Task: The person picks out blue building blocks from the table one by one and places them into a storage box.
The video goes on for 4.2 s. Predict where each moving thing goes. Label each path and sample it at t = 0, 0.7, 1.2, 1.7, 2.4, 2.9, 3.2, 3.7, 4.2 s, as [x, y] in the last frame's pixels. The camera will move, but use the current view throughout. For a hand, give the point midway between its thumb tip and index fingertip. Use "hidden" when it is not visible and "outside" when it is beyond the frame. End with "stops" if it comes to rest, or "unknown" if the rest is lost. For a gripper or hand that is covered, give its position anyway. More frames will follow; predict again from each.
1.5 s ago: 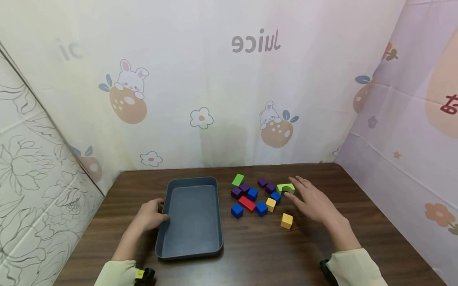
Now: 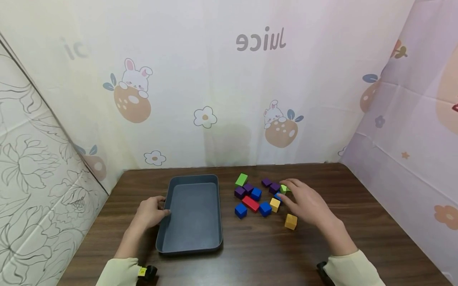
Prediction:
right hand: [287, 191] [256, 202] [249, 208] [246, 210] [247, 214] [247, 214] stops

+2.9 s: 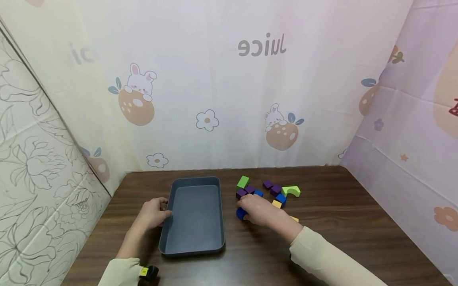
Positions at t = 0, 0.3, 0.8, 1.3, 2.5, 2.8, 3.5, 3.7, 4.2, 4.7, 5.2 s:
blue cube block: [242, 213] [242, 214] [242, 214] [241, 214] [239, 208] [235, 205] [220, 207] [216, 208] [205, 208] [196, 211] [195, 214]
right hand: [248, 216] [248, 217] [248, 219] [248, 219] [243, 212] [239, 210] [224, 210] [220, 210] [209, 212] [199, 215] [199, 219]

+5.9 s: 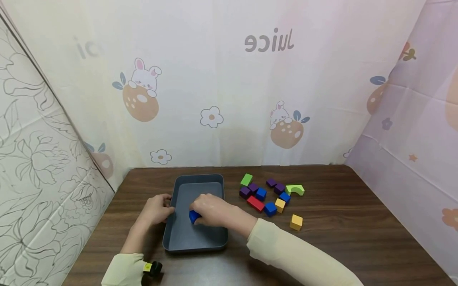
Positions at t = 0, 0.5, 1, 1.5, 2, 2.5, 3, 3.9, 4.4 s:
blue cube block: [195, 216] [190, 220] stops
right hand: [199, 221] [197, 225] [196, 227] [197, 228] [196, 229] [197, 221] [204, 217] [240, 194] [256, 185]

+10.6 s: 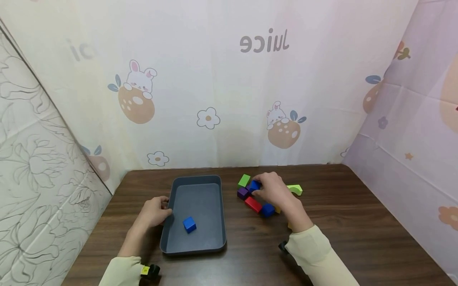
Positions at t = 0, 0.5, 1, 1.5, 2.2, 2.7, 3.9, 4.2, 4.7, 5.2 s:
blue cube block: [255, 187] [245, 189] [236, 194] [229, 197] [221, 199] [214, 199] [199, 204] [197, 205] [195, 206] [193, 208]
right hand: [259, 189] [249, 190] [241, 197] [234, 199] [225, 202] [218, 202] [204, 207] [203, 209] [200, 210] [199, 211]

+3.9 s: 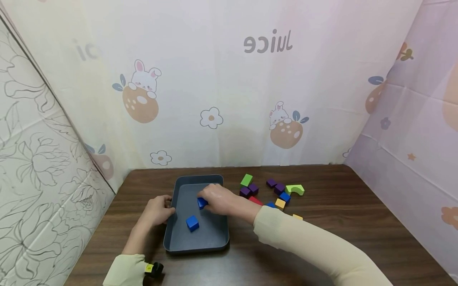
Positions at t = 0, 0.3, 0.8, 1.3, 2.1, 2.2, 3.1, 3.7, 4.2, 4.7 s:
right hand: [207, 206] [206, 208] [203, 208] [202, 210] [202, 211] [202, 211] [204, 206] [214, 204] [220, 205] [231, 204]

